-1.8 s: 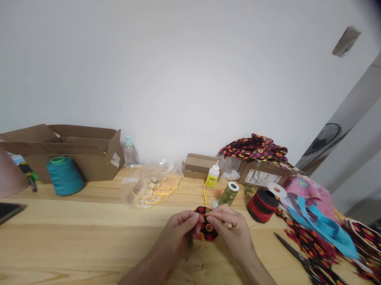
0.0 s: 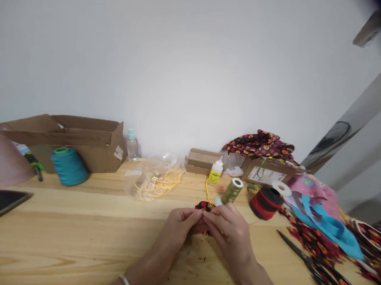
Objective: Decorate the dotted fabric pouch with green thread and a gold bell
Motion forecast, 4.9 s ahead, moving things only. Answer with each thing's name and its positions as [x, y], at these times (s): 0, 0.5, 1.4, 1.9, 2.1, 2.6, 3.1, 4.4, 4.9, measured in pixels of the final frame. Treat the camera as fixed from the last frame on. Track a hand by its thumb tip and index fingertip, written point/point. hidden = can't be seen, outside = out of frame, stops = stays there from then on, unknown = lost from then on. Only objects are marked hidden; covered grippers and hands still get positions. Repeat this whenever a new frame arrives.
green thread tassel: hidden hidden hidden hidden hidden [189, 247] [189, 246] [185, 256] [185, 256]
left hand: [205, 210]/[213, 219] [207, 210]/[216, 219] [208, 212]/[217, 220] [209, 215]/[217, 224] [210, 217]/[217, 228] [210, 218]/[214, 234] [209, 219]/[201, 244] [213, 227]/[207, 240] [211, 222]/[209, 239]
right hand: [209, 217]/[202, 217] [210, 216]/[207, 221] [210, 217]/[207, 222] [208, 218]/[209, 213] [209, 219]/[207, 207] [208, 221]/[207, 221] [208, 219]/[207, 221] [208, 225]/[212, 230] [211, 223]/[214, 227]

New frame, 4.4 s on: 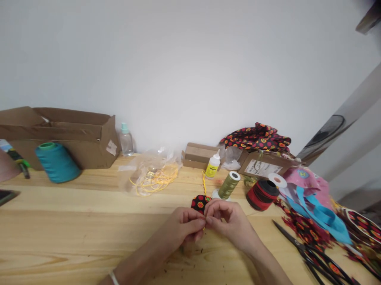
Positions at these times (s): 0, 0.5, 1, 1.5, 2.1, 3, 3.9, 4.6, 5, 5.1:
green thread tassel: [181, 249] [181, 249] [181, 242] [185, 240] [180, 236] [186, 220] hidden hidden hidden hidden
left hand: [209, 220]/[203, 233] [207, 216]/[205, 232] [205, 209]/[202, 225] [207, 212]/[201, 233] [201, 204]/[198, 218] [201, 213]/[200, 231] [203, 214]/[200, 231] [196, 202]/[196, 217] [204, 215]/[204, 229] [205, 215]/[207, 228]
right hand: [205, 218]/[209, 223] [208, 216]/[211, 221] [208, 210]/[200, 205] [205, 212]/[205, 215] [204, 208]/[200, 209] [205, 204]/[201, 211] [209, 210]/[204, 220] [202, 214]/[197, 219] [207, 208]/[203, 215] [208, 206]/[205, 213]

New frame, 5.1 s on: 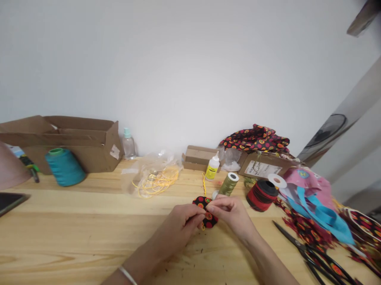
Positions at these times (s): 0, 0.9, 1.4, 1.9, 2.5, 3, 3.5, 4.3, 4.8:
left hand: [203, 215]/[206, 228] [197, 209]/[199, 223] [199, 211]/[201, 224] [199, 210]/[204, 216] [197, 201]/[197, 216] [194, 197]/[197, 208] [196, 199]/[196, 213] [202, 207]/[204, 220] [198, 202]/[201, 215]
right hand: [206, 207]/[204, 213] [204, 211]/[200, 217] [204, 209]/[203, 213] [204, 207]/[204, 214] [199, 211]/[195, 212] [214, 198]/[199, 206] [207, 201]/[196, 202] [204, 205]/[200, 205] [203, 210]/[197, 215]

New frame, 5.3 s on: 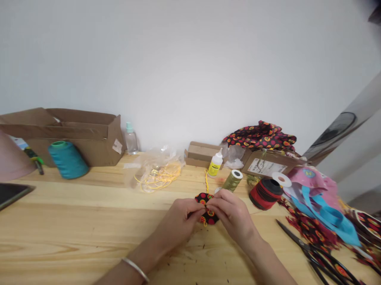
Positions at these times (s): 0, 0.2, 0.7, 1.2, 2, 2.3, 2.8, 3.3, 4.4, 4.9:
left hand: [204, 210]/[205, 222] [206, 211]/[205, 225] [199, 202]/[203, 211] [201, 203]/[205, 211] [200, 204]/[205, 211] [198, 201]/[204, 207] [204, 212]/[206, 221] [201, 205]/[205, 213] [205, 209]/[208, 219] [199, 196]/[196, 214]

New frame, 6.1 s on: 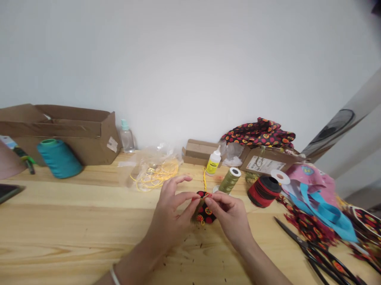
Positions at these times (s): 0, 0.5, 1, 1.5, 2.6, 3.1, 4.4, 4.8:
left hand: [194, 199]/[199, 197] [195, 202]/[202, 203] [193, 203]/[202, 204] [195, 201]/[202, 200] [194, 204]/[203, 205] [196, 201]/[204, 200] [193, 192]/[205, 193] [198, 196]/[206, 220]
right hand: [206, 199]/[203, 203] [204, 202]/[202, 209] [203, 201]/[202, 205] [206, 199]/[203, 204] [203, 202]/[201, 208] [205, 200]/[203, 206] [206, 203]/[203, 209] [206, 212]/[200, 210]

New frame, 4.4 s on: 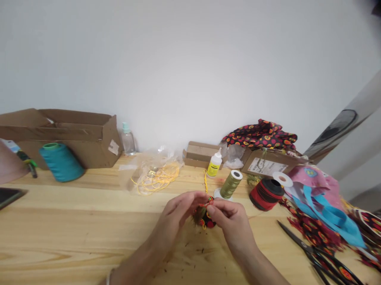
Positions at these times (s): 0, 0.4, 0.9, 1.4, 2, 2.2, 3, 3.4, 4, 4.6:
green thread tassel: [198, 215] [192, 220] [185, 229] [185, 227] hidden hidden [186, 216] hidden hidden [199, 216]
left hand: [193, 196]/[206, 197] [199, 200]/[207, 224] [200, 206]/[202, 222] [198, 202]/[195, 219] [203, 218]/[207, 232] [203, 219]/[203, 235] [199, 206]/[197, 224] [200, 212]/[201, 220] [202, 214]/[207, 216] [204, 203]/[209, 207]
right hand: [207, 207]/[204, 213] [207, 216]/[201, 214] [206, 210]/[200, 212] [203, 214]/[199, 220] [207, 210]/[205, 216] [207, 212]/[205, 218] [205, 209]/[201, 215] [204, 206]/[201, 213] [208, 204]/[204, 211] [209, 206]/[202, 211]

